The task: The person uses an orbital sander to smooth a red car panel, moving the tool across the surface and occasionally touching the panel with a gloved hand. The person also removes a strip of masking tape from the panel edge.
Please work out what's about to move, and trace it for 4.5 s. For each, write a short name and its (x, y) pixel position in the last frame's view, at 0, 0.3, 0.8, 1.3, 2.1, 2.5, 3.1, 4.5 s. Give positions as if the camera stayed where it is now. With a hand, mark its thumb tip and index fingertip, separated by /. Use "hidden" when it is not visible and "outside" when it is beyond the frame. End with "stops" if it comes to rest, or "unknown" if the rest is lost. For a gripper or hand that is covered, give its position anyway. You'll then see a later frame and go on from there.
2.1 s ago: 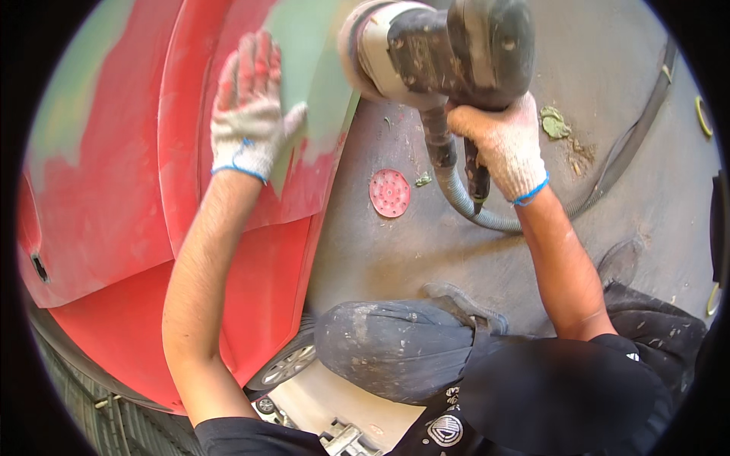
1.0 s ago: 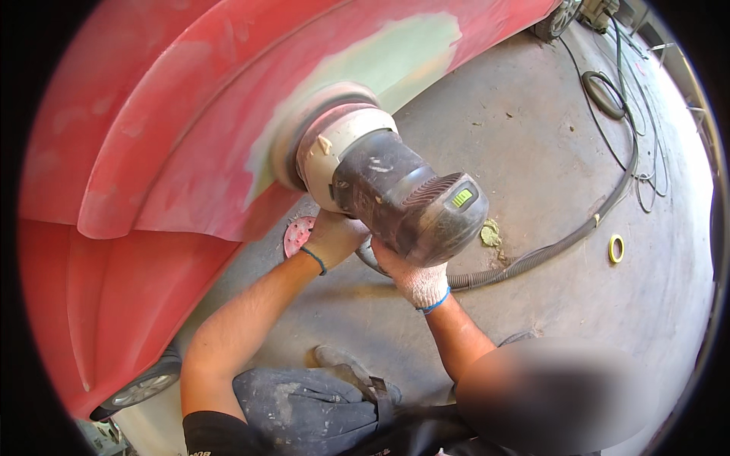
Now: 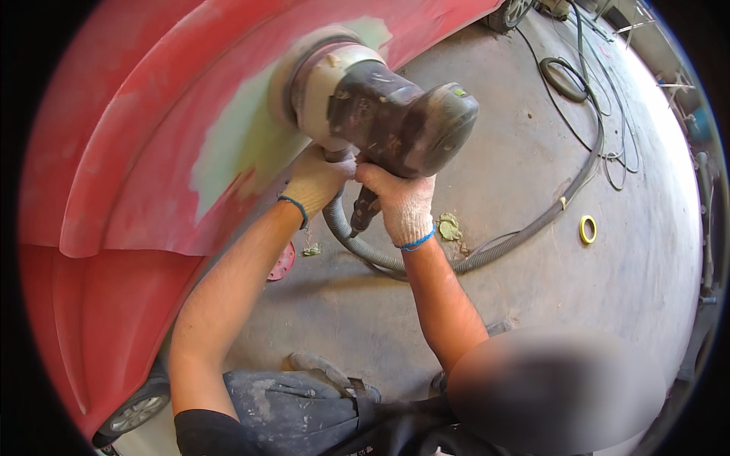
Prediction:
black orbital sander with hose: (374, 112) (371, 116) (440, 98) (416, 124) (339, 153) (355, 138) (372, 140) (357, 141)
left hand: (355, 162)/(348, 162) (360, 170)/(349, 163) (275, 126)/(284, 55) (260, 143)/(258, 77) (271, 287)/(267, 257) (250, 249)/(263, 200) (220, 200)/(237, 133) (245, 189)/(248, 112)
right hand: (361, 165)/(369, 146) (367, 165)/(373, 149) (422, 138)/(426, 127) (396, 173)/(400, 159) (321, 208)/(338, 170) (342, 195)/(356, 163) (359, 195)/(366, 172) (350, 196)/(363, 168)

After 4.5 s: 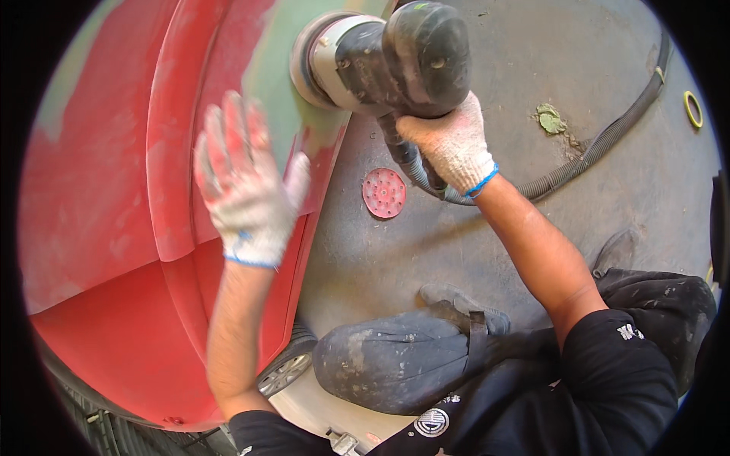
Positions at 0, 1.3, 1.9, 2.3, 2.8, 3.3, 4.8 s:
black orbital sander with hose: (382, 63) (457, 1) (452, 14) (475, 29) (427, 33) (323, 224) (314, 198)
left hand: (298, 155)/(253, 98) (304, 126)/(281, 62) (323, 101)/(297, 41) (337, 50)/outside (318, 254)/(309, 220) (123, 285)/(106, 272) (123, 317)/(108, 318)
right hand: (401, 119)/(406, 85) (456, 22)/(455, 2) (458, 55)/(463, 50) (476, 59)/(481, 63) (434, 59)/(432, 63) (358, 192)/(339, 197) (350, 194)/(326, 183)

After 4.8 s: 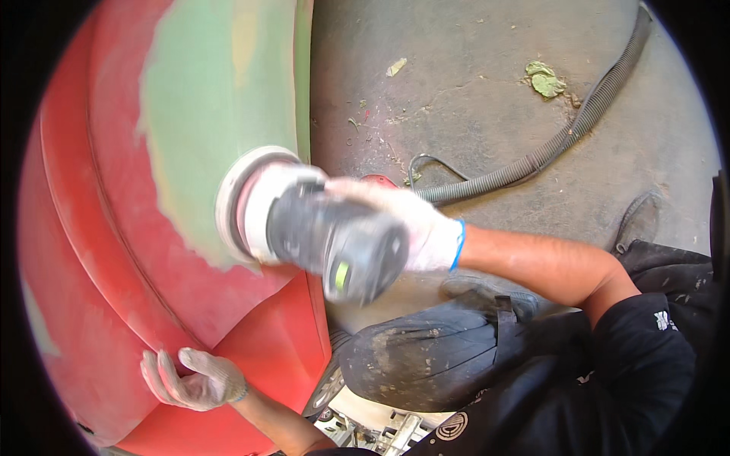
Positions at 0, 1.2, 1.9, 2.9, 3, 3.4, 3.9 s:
black orbital sander with hose: (310, 226) (635, 212) (645, 217) (654, 213) (652, 208) (641, 191) (576, 115)
red car door with green filler patches: (108, 194) (129, 113) (112, 110) hidden hidden hidden hidden
left hand: (170, 360)/(158, 364) (325, 248)/(320, 239) (289, 216)/(286, 219) unknown
right hand: (342, 216)/(320, 208) (613, 255)/(640, 238) (624, 223)/(629, 218) (634, 228)/(636, 210) (629, 223)/(633, 205) (618, 207)/(624, 201) (577, 177)/(585, 174)

